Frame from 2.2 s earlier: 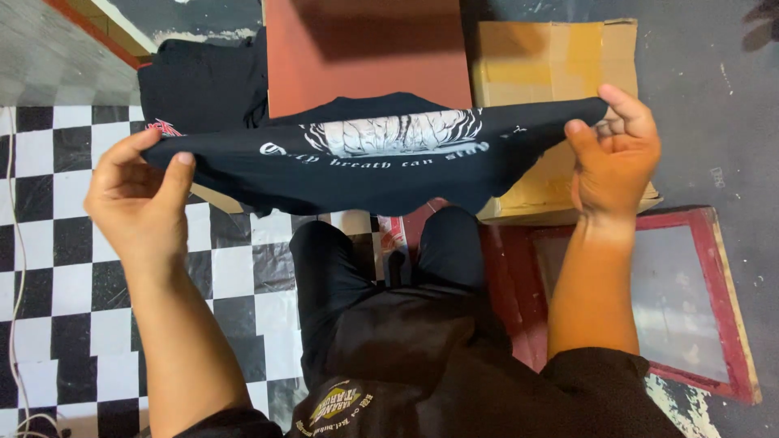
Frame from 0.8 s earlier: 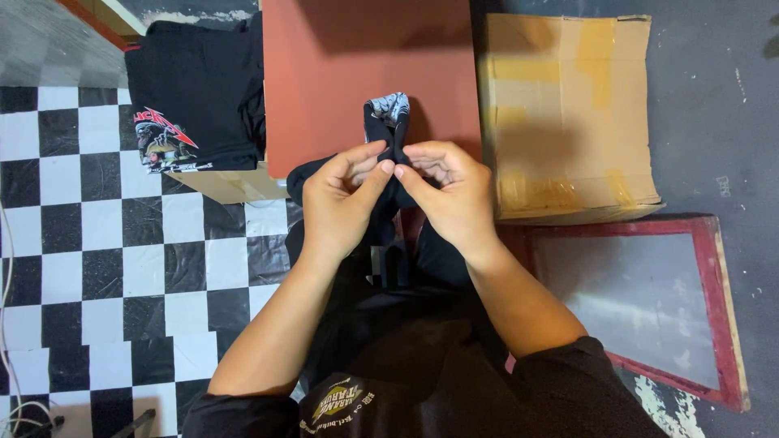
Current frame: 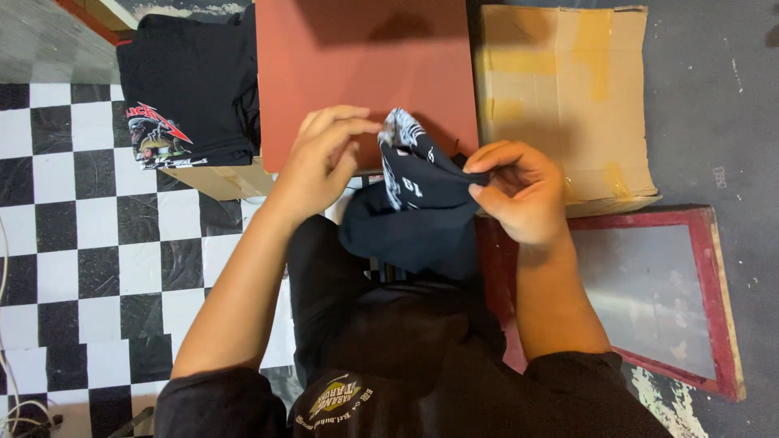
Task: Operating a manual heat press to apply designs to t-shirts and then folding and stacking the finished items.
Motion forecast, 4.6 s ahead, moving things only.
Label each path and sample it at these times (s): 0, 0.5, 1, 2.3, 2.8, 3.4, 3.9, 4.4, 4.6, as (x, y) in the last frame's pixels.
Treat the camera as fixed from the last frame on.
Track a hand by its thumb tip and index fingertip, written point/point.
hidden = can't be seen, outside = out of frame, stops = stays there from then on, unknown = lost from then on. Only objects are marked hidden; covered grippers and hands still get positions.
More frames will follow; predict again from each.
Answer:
black t-shirt with white GREEN 27 print: (416, 195) (441, 202) (370, 197) (154, 44) (194, 94) stops
left hand: (356, 148)/(378, 129) (377, 210)/(368, 199) (282, 205)/(258, 205) outside (187, 228)/(179, 223) (252, 225)/(250, 221) (239, 225)/(235, 218) (169, 190)/(168, 191) (152, 168)/(149, 173)
right hand: (464, 192)/(478, 169) (506, 173)/(522, 157) (440, 156)/(423, 142) (150, 46)/(114, 36) (269, 211)/(263, 211) (370, 201)/(360, 197) (343, 206)/(331, 203) (217, 170)/(228, 156) (232, 140)/(248, 130)

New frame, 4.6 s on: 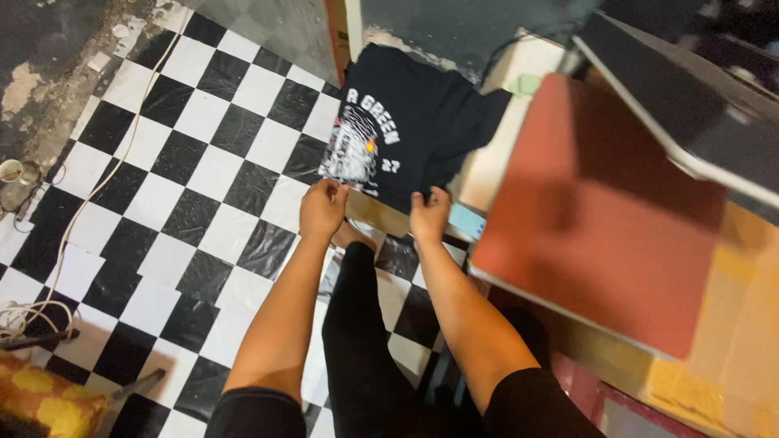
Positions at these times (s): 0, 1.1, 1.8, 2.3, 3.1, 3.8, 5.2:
black t-shirt with white GREEN 27 print: (402, 128) (407, 127) (391, 157) (398, 136) (418, 138) (411, 141) (617, 351)
stack of folded black t-shirts: (402, 134) (406, 133) (390, 162) (397, 141) (418, 143) (411, 147) (626, 400)
left hand: (347, 189)/(338, 189) (360, 146)/(348, 146) (338, 170)/(328, 167) (359, 141)/(348, 114) (386, 169)/(358, 167) (381, 175)/(359, 173) (546, 327)/(510, 274)
right hand: (416, 195)/(431, 191) (404, 183)/(407, 190) (397, 207)/(414, 211) (419, 169)/(460, 176) (429, 194)/(448, 199) (418, 196)/(434, 202) (744, 427)/(732, 390)

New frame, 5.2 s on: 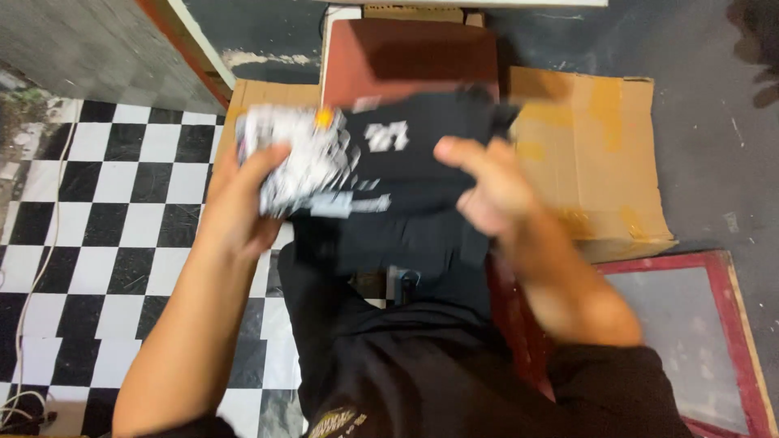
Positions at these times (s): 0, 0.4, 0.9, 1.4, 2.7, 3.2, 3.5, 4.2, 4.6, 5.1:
black t-shirt with white GREEN 27 print: (371, 152) (420, 105) (414, 113) (420, 118) (425, 108) (422, 115) (418, 120) (420, 123) (422, 120) (421, 111)
stack of folded black t-shirts: (375, 176) (420, 111) (414, 118) (419, 128) (423, 130) (421, 136) stops
left hand: (285, 142)/(270, 128) (370, 151)/(351, 149) (361, 155)/(323, 143) (365, 181)/(365, 173) (360, 164)/(358, 151) (354, 174)/(367, 172) (368, 186)/(366, 176) (368, 186)/(365, 181) (373, 193)/(369, 172) (369, 157)/(356, 145)
right hand: (448, 154)/(438, 135) (440, 154)/(453, 148) (451, 167)/(501, 152) (437, 177)/(441, 176) (460, 161)/(461, 154) (446, 167)/(444, 180) (434, 191)/(441, 180) (435, 182)/(442, 182) (434, 177)/(440, 178) (444, 168)/(451, 157)

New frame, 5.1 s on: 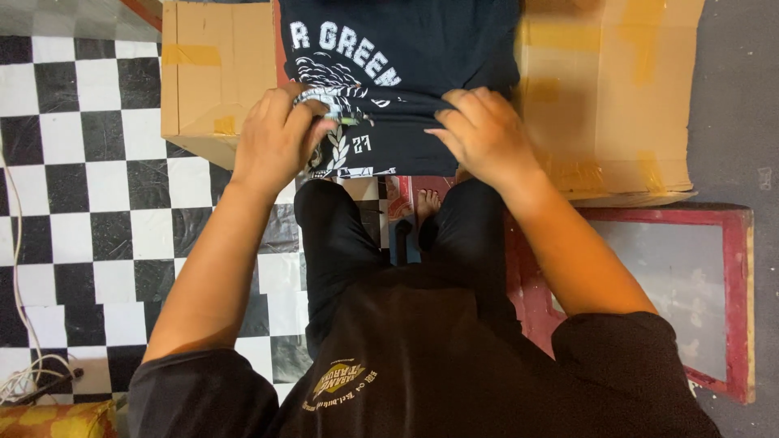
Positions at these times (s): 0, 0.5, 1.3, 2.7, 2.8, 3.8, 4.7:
black t-shirt with white GREEN 27 print: (397, 51) (400, 55) (397, 54) (405, 34) (401, 33) (398, 50) (399, 54)
stack of folded black t-shirts: (397, 92) (400, 90) (397, 90) (404, 77) (400, 78) (397, 91) (398, 96)
left hand: (335, 120)/(316, 106) (321, 127)/(317, 128) (352, 162)/(335, 130) (334, 123)/(327, 114) (332, 120)/(325, 110) (332, 136)/(339, 126) (327, 125)/(332, 105)
right hand: (432, 125)/(439, 110) (433, 127)/(439, 118) (426, 134)/(433, 132) (443, 135)/(445, 120) (442, 133)/(443, 119) (420, 143)/(429, 139) (413, 165)/(422, 150)

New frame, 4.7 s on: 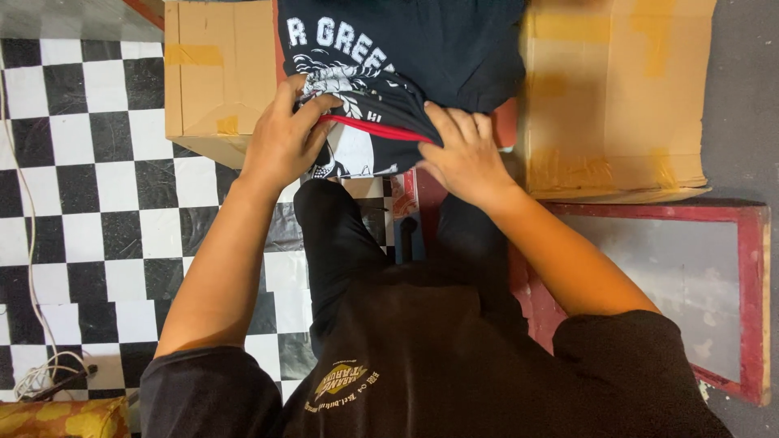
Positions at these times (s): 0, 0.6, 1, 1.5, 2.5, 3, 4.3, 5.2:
black t-shirt with white GREEN 27 print: (399, 49) (401, 47) (402, 50) (399, 50) (386, 51) (401, 42) (431, 119) (584, 112)
stack of folded black t-shirts: (399, 91) (402, 95) (403, 96) (403, 77) (408, 52) (434, 44) (497, 134) (632, 122)
left hand: (330, 123)/(334, 102) (324, 115)/(333, 93) (326, 118)/(336, 97) (321, 155)/(320, 154) (359, 103)/(320, 109) (356, 68)/(327, 86) (411, 142)/(381, 113) (559, 112)/(546, 72)
right hand: (417, 160)/(426, 145) (428, 136)/(429, 115) (409, 163)/(418, 128) (432, 165)/(423, 146) (426, 94)/(481, 74) (456, 60)/(506, 66) (539, 145)/(575, 105) (580, 165)/(610, 172)

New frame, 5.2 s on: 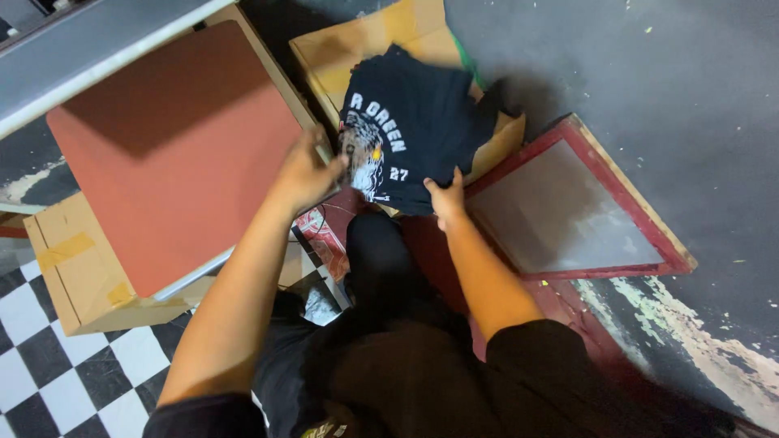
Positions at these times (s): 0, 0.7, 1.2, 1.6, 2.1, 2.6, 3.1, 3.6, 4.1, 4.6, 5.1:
black t-shirt with white GREEN 27 print: (408, 134) (421, 106) (416, 104) (421, 110) (408, 130) (308, 216) (253, 198) (245, 224) (277, 208) (254, 227) (264, 224)
stack of folded black t-shirts: (410, 139) (417, 98) stops
left hand: (345, 162)/(323, 136) (300, 216)/(295, 199) (300, 225)/(297, 207) (291, 223)/(291, 207) (335, 195)/(326, 171) (250, 186)/(259, 172) (159, 275)/(156, 244) (115, 236)/(143, 231) (243, 234)/(234, 216) (185, 232)/(167, 218) (176, 269)/(155, 258)
right hand: (425, 177)/(457, 168) (374, 173)/(382, 153) (367, 178)/(377, 159) (400, 144)/(398, 133) (415, 118)/(407, 101) (321, 177)/(316, 141) (321, 157)/(308, 149) (287, 152)/(278, 120) (264, 232)/(261, 228) (287, 182)/(273, 174) (316, 180)/(304, 167)

